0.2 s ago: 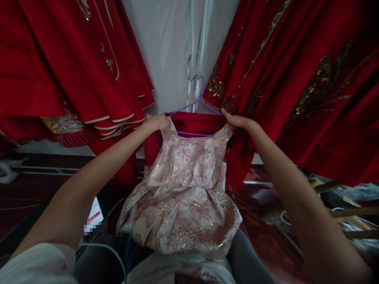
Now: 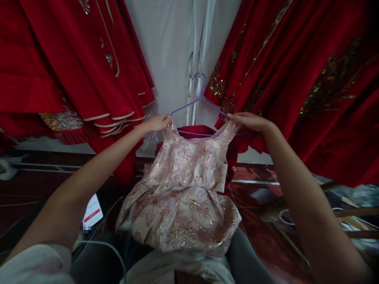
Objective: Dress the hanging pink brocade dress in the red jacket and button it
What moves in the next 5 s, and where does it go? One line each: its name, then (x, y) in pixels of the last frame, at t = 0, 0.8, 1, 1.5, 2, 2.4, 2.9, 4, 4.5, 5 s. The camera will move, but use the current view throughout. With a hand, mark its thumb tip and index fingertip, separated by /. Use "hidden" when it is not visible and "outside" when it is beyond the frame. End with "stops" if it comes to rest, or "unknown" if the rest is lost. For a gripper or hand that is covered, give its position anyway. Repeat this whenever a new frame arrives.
red jacket with flower buttons: (195, 131) (189, 137) (189, 137) (189, 137) (189, 137) (189, 137) (189, 137) (189, 137) (189, 137) hidden
left hand: (170, 118)/(169, 119) (177, 136)/(175, 139) (194, 139)/(192, 142) (192, 146)/(192, 148) (197, 146)/(196, 148) (172, 127)/(171, 127) (168, 130)/(163, 128) (166, 118)/(164, 116) (155, 121)/(165, 128) unknown

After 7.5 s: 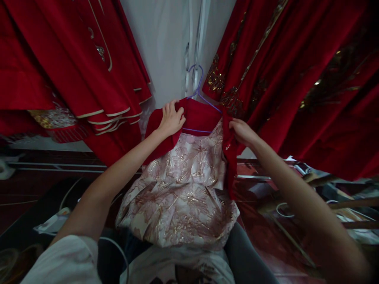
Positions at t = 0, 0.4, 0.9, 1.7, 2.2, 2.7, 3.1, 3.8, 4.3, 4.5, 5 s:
red jacket with flower buttons: (194, 122) (193, 137) (193, 140) (193, 141) (193, 140) (194, 141) (194, 141) (195, 140) (193, 137) (193, 137) (193, 133)
left hand: (184, 116)/(183, 114) (186, 124)/(185, 129) (185, 136)/(185, 130) (190, 135)/(188, 132) (190, 134)/(190, 131) (190, 135)/(191, 130) (189, 133)/(192, 131) (187, 135)/(192, 126) (168, 138)/(171, 134) (164, 143)/(163, 134) (165, 137)/(164, 134)
right hand: (227, 128)/(225, 124) (191, 134)/(191, 128) (191, 135)/(192, 131) (192, 132)/(193, 131) (192, 133)/(193, 129) (192, 133)/(194, 130) (192, 133)/(194, 129) (191, 132)/(194, 128) (192, 159)/(191, 151) (187, 157)/(191, 154) (197, 142)/(200, 139)

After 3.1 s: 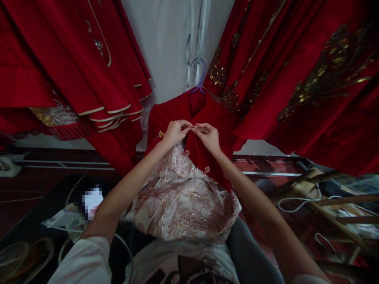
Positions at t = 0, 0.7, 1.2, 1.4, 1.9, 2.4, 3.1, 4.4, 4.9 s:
red jacket with flower buttons: (195, 137) (196, 137) (195, 134) (194, 133) (194, 129) (196, 134) (196, 135) (194, 136) (191, 140)
left hand: (190, 129)/(194, 127) (188, 131)/(194, 123) (170, 135)/(172, 130) (165, 139)/(164, 131) (166, 133)/(165, 131) (167, 136)/(165, 132) (170, 136)/(168, 131) (162, 147)/(162, 148) (176, 174)/(184, 171)
right hand: (193, 129)/(195, 125) (193, 128)/(196, 124) (193, 155)/(193, 147) (189, 154)/(193, 150) (198, 138)/(202, 135) (172, 125)/(173, 123) (173, 132)/(173, 130) (191, 155)/(192, 154) (192, 160)/(194, 157)

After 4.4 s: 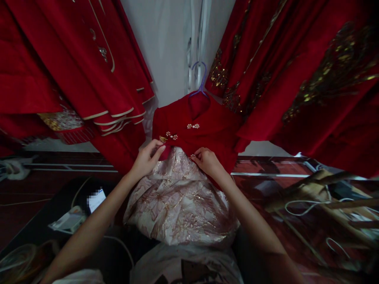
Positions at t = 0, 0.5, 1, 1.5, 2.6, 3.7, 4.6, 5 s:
left hand: (165, 149)/(164, 150) (179, 176)/(187, 173) (177, 169)/(171, 161) (176, 170)/(173, 161) (175, 164)/(175, 162) (173, 160)/(170, 158) (174, 162)/(173, 160) (174, 157)/(173, 157)
right hand: (193, 157)/(195, 156) (195, 162)/(197, 159) (179, 163)/(181, 161) (177, 162)/(179, 161) (179, 161)/(180, 160) (188, 158)/(186, 158) (183, 162)/(182, 161) (179, 161)/(179, 157)

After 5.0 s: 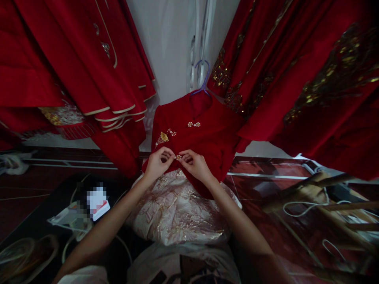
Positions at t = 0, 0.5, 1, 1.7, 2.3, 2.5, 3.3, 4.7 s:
red jacket with flower buttons: (194, 142) (194, 142) (193, 141) (195, 141) (194, 141) (194, 141) (198, 142) (199, 117)
pink brocade dress: (179, 210) (179, 210) (179, 210) (179, 210) (179, 210) (179, 210) (179, 210) (190, 185)
left hand: (174, 155)/(173, 155) (171, 135)/(174, 131) (173, 137)/(173, 136) (175, 138)/(176, 137) (180, 134)/(181, 133) (192, 128)/(195, 123) (199, 126)/(198, 125) (169, 114)/(166, 112)
right hand: (179, 160)/(179, 156) (177, 164)/(184, 158) (182, 161)/(186, 157) (184, 162)/(187, 157) (185, 166)/(186, 161) (189, 167)/(190, 162) (190, 168)/(190, 165) (235, 104)/(236, 118)

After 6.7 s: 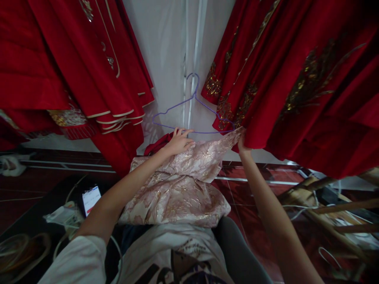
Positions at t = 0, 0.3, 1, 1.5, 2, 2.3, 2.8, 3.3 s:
pink brocade dress: (181, 183) (180, 181) (173, 161) (165, 167) (172, 170) (174, 173) stops
left hand: (195, 144)/(193, 145) (196, 142)/(194, 144) (174, 121)/(171, 122) (162, 117)/(161, 121) (156, 119)/(156, 122) (152, 123)/(152, 125) (151, 123)/(151, 124) (152, 121)/(153, 121)

